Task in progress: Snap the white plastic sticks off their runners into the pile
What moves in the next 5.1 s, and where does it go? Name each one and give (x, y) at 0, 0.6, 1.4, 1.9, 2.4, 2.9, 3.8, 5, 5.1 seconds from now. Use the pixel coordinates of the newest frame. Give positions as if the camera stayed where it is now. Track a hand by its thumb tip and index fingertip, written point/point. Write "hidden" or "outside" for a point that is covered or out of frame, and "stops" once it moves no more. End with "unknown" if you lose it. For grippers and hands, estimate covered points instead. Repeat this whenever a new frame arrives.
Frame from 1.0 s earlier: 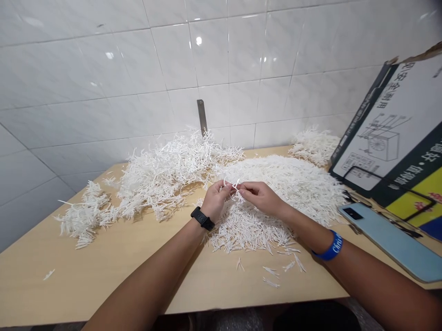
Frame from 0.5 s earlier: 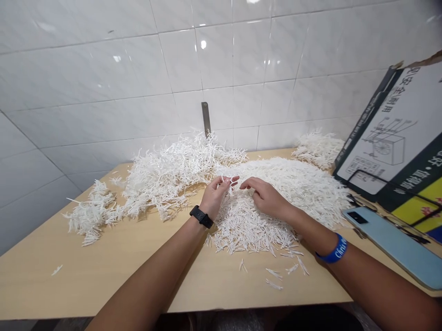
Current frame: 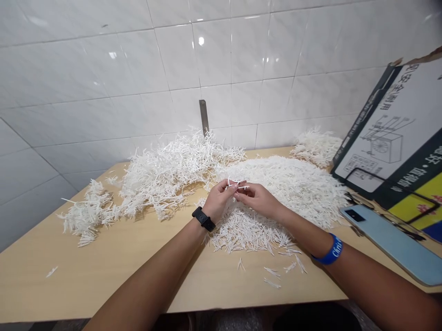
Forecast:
white plastic runner with sticks: (235, 186) (230, 187) (232, 188) (222, 184) (233, 183) (216, 182) (231, 188) (230, 190) (230, 192)
left hand: (239, 186)/(236, 190) (235, 180)/(232, 186) (237, 185)/(234, 192) (223, 174)/(222, 181) (236, 182)/(239, 186) (218, 172)/(216, 177) (226, 175)/(241, 180) (235, 181)/(241, 186) (232, 179)/(236, 186)
right hand: (233, 195)/(232, 196) (235, 196)/(236, 207) (235, 195)/(242, 208) (242, 195)/(234, 198) (232, 195)/(233, 201) (235, 205)/(235, 213) (237, 191)/(242, 202) (234, 196)/(244, 206) (235, 198)/(245, 208)

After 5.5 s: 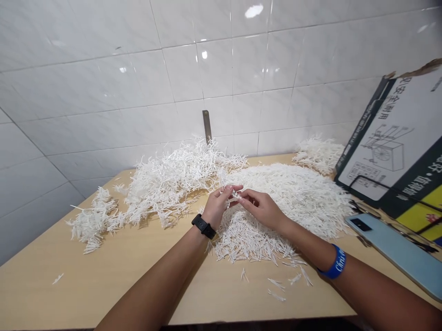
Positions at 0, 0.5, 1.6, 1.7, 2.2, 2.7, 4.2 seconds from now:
white plastic runner with sticks: (233, 196) (233, 198) (232, 200) (230, 200) (233, 197) (222, 192) (232, 198)
left hand: (233, 186)/(240, 190) (235, 188)/(240, 194) (235, 188)/(238, 196) (230, 185)/(231, 196) (238, 190)/(244, 192) (223, 182)/(225, 193) (237, 189)/(242, 190)
right hand: (239, 201)/(240, 205) (239, 203)/(246, 215) (237, 202)/(239, 214) (237, 203)/(241, 217) (238, 198)/(236, 203) (240, 204)/(248, 219) (239, 196)/(240, 202)

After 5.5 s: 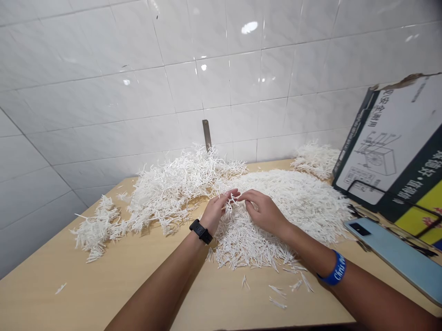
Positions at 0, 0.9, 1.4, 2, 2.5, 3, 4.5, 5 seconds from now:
left hand: (229, 192)/(238, 191) (235, 194)/(247, 199) (228, 190)/(242, 191) (222, 186)/(239, 190) (224, 188)/(241, 197) (223, 187)/(237, 184) (216, 205)/(225, 187) (229, 193)/(231, 203)
right hand: (246, 202)/(237, 203) (236, 209)/(243, 222) (241, 206)/(235, 209) (242, 216)/(233, 219) (231, 218)/(241, 232) (243, 207)/(234, 210) (241, 198)/(239, 212) (241, 196)/(240, 201)

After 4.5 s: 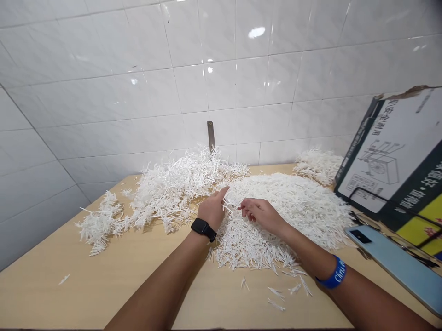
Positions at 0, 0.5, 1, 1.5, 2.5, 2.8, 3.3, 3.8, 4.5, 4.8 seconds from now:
white plastic runner with sticks: (229, 205) (235, 202) (233, 205) (236, 213) (227, 200) (228, 201) (233, 207) (235, 205) (229, 200) (234, 205)
left hand: (218, 205)/(228, 188) (232, 194)/(233, 204) (230, 191)/(237, 188) (238, 201)/(250, 200) (228, 190)/(239, 195) (233, 194)/(244, 196) (234, 194)/(243, 198) (235, 195)/(247, 196) (226, 190)/(239, 191) (234, 195)/(246, 194)
right hand: (243, 199)/(241, 214) (244, 198)/(242, 202) (234, 209)/(233, 211) (238, 203)/(236, 213) (248, 207)/(241, 210) (243, 204)/(249, 212) (237, 220)/(249, 233) (241, 205)/(250, 221) (252, 212)/(235, 208) (237, 211)/(242, 218)

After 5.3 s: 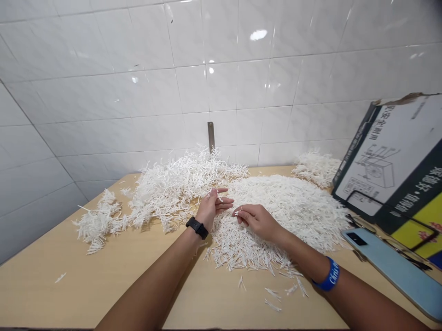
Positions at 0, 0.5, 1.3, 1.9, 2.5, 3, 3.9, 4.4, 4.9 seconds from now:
white plastic runner with sticks: (220, 199) (222, 199) (240, 211) (219, 192) (223, 197) (227, 200) hidden hidden hidden
left hand: (217, 187)/(227, 191) (220, 188)/(229, 192) (247, 225)/(248, 223) (228, 194)/(228, 192) (225, 191)/(227, 191) (226, 190)/(228, 201) (234, 193)/(217, 174) (250, 236)/(265, 245) unknown
right hand: (237, 212)/(238, 225) (241, 214)/(230, 208) (239, 208)/(238, 210) (253, 194)/(254, 199) (241, 205)/(244, 213) (268, 188)/(266, 188) (249, 189)/(246, 189) (287, 228)/(297, 246) (438, 212)/(425, 227)

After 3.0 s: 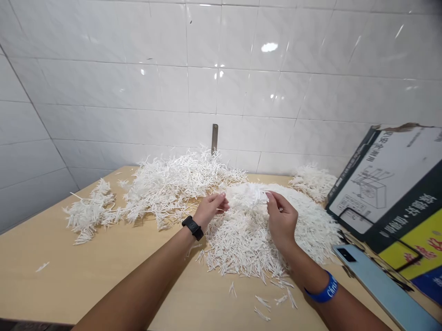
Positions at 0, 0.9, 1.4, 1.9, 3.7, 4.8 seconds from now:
left hand: (226, 193)/(227, 205) (235, 197)/(220, 176) (249, 241)/(264, 252) unknown
right hand: (268, 195)/(265, 196) (250, 195)/(246, 194) (288, 237)/(296, 256) (434, 235)/(419, 249) (431, 279)/(415, 231) (200, 152)/(189, 148)

